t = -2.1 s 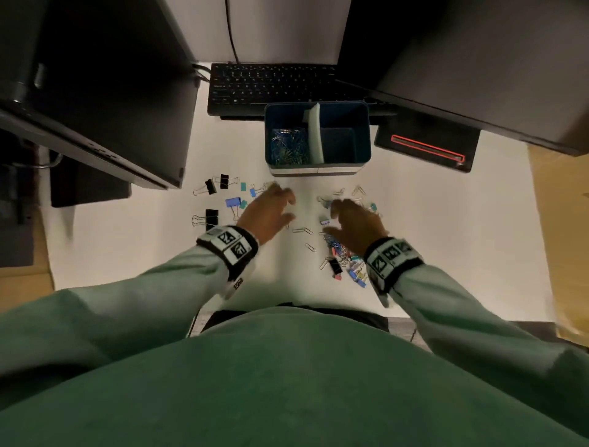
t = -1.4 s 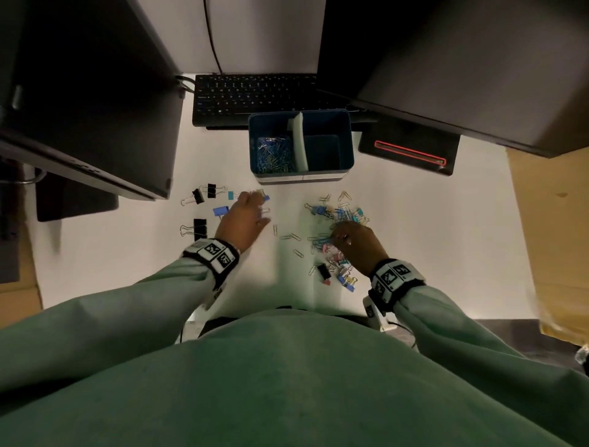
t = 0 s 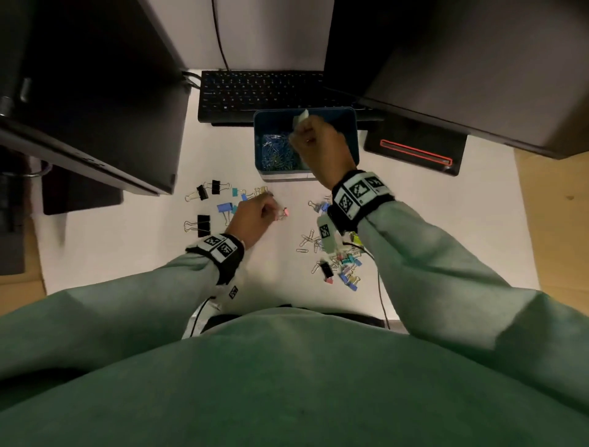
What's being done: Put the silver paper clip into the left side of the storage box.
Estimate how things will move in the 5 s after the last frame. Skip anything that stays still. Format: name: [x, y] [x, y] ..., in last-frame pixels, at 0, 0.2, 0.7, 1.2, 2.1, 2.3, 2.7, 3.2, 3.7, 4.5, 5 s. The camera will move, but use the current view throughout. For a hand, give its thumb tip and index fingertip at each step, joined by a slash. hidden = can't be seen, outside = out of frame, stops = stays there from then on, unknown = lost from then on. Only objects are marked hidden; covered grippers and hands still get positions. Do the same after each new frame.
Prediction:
pink binder clip: [284, 212] [288, 225] [283, 223] [279, 222] stops
left hand: [275, 212]/[276, 211] [275, 225]/[277, 220] [279, 224]/[279, 214] [306, 236]/[309, 233] [270, 146]/[277, 147] [285, 164]/[286, 158] [297, 248]/[312, 233] [298, 249]/[312, 242] [306, 243]/[303, 242] [299, 227]/[288, 231] [300, 220]/[294, 221]
right hand: [295, 137]/[297, 136] [308, 202]/[311, 193] [324, 231]/[322, 234] [298, 154]/[295, 152] [326, 236]/[324, 236] [325, 232]/[322, 227] [326, 233]/[326, 233] [350, 230]/[343, 231] [335, 242]/[332, 240] [308, 245]/[317, 245] [316, 223]/[316, 225]

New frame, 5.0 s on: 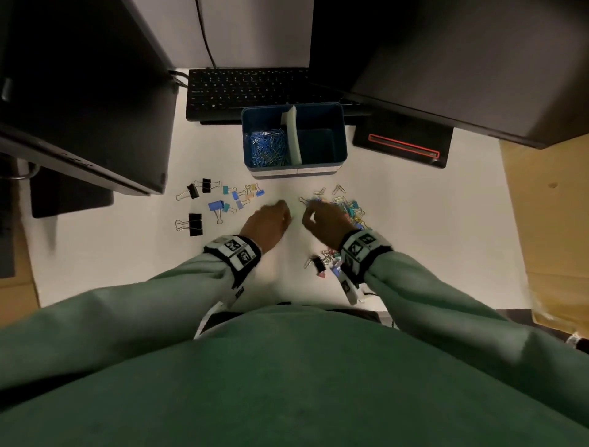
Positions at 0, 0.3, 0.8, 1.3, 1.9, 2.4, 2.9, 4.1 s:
black binder clip: [318, 265] [318, 265] [318, 265] [317, 259] hidden hidden hidden [284, 223]
left hand: [290, 216]/[285, 217] [256, 128]/[254, 135] [313, 238]/[308, 228] [324, 250]/[317, 248] [304, 215]/[306, 202] [296, 205]/[298, 206] [315, 206]/[311, 181] [278, 149]/[284, 149]
right hand: [307, 218]/[307, 220] [273, 111]/[270, 117] [338, 214]/[330, 208] [354, 249]/[349, 246] [345, 224]/[341, 210] [350, 207]/[351, 185] [333, 210]/[332, 211] [346, 223]/[334, 206]

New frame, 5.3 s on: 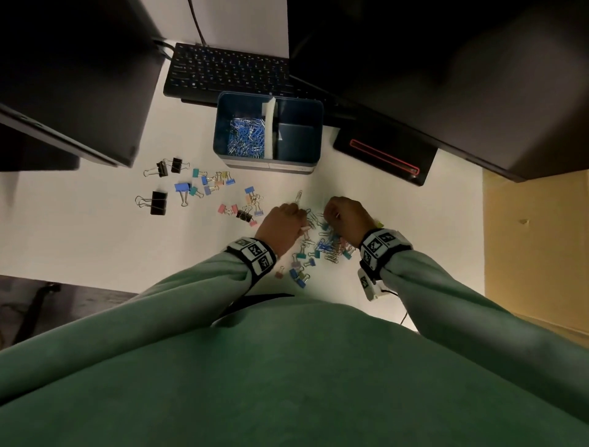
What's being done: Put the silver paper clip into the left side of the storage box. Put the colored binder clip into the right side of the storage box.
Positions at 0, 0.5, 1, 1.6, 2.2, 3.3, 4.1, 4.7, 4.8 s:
left hand: [303, 231]/[300, 221] [270, 209]/[280, 194] [271, 258]/[282, 237] [255, 250]/[265, 246] [233, 205]/[248, 188] [242, 203]/[243, 198] [229, 141]/[230, 133] [255, 255]/[258, 251] [259, 250]/[262, 247]
right hand: [330, 217]/[327, 218] [313, 233]/[306, 229] [314, 248]/[306, 245] [254, 129]/[252, 127] [283, 213]/[284, 209] [255, 199]/[254, 194] [283, 232]/[284, 236] [290, 207]/[290, 203] [309, 244]/[308, 238]

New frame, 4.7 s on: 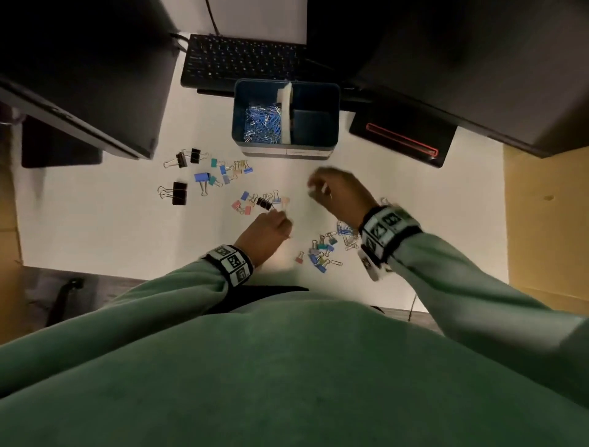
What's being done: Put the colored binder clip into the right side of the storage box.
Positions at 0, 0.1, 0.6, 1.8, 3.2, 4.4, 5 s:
left hand: [275, 241]/[278, 237] [279, 236]/[283, 233] [310, 186]/[307, 177] [331, 229]/[339, 218] [334, 219]/[339, 216] [292, 199]/[289, 189] [335, 241]/[326, 219]
right hand: [310, 191]/[310, 187] [329, 228]/[328, 223] [336, 265]/[337, 253] [370, 228]/[376, 216] [372, 223]/[372, 220] [362, 228]/[357, 222] [348, 254]/[351, 230]

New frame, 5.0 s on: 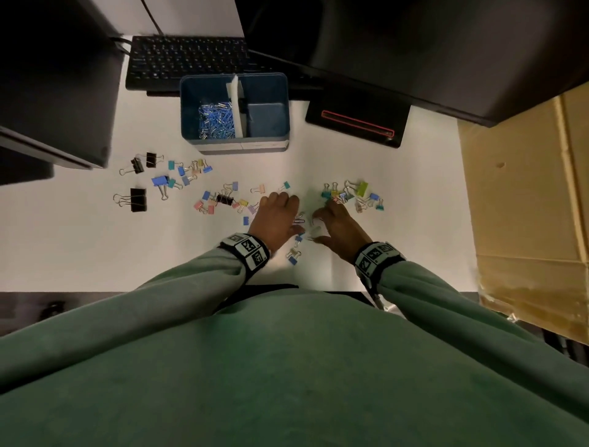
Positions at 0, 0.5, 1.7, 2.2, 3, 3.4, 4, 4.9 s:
left hand: [302, 230]/[291, 210] [289, 225]/[288, 206] [275, 196]/[275, 193] [282, 213]/[287, 212] [299, 217]/[298, 213] [293, 213]/[293, 210] [186, 114]/[195, 113] [268, 223]/[270, 211]
right hand: [316, 242]/[317, 218] [306, 228]/[304, 210] [320, 225]/[319, 217] [323, 222]/[324, 222] [326, 212]/[324, 212] [317, 218]/[317, 212] [260, 158]/[259, 160] [295, 219]/[310, 208]

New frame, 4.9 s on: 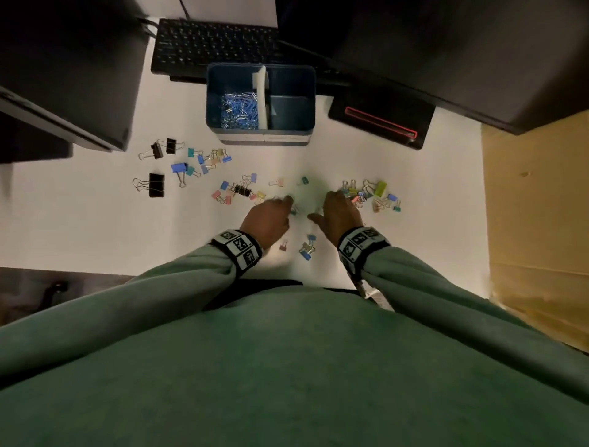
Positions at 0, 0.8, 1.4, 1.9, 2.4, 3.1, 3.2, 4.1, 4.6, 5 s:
large lime green binder clip: [380, 188] [380, 188] [380, 188] [380, 188] [380, 188] [381, 168] stops
left hand: [285, 217]/[287, 205] [280, 209]/[276, 197] [228, 128]/[239, 125] [308, 264]/[309, 257] [310, 207]/[312, 197] [318, 198]/[322, 186] [338, 200]/[344, 188] [335, 216]/[332, 202] [346, 204]/[343, 198] [315, 206]/[312, 206]
right hand: [312, 215]/[327, 205] [333, 211]/[334, 213] [277, 131]/[274, 130] [327, 165]/[327, 166] [351, 237]/[352, 223] [379, 174]/[385, 164] [390, 178]/[399, 168] [391, 213]/[395, 209] [378, 196]/[383, 196] [350, 196]/[360, 189]

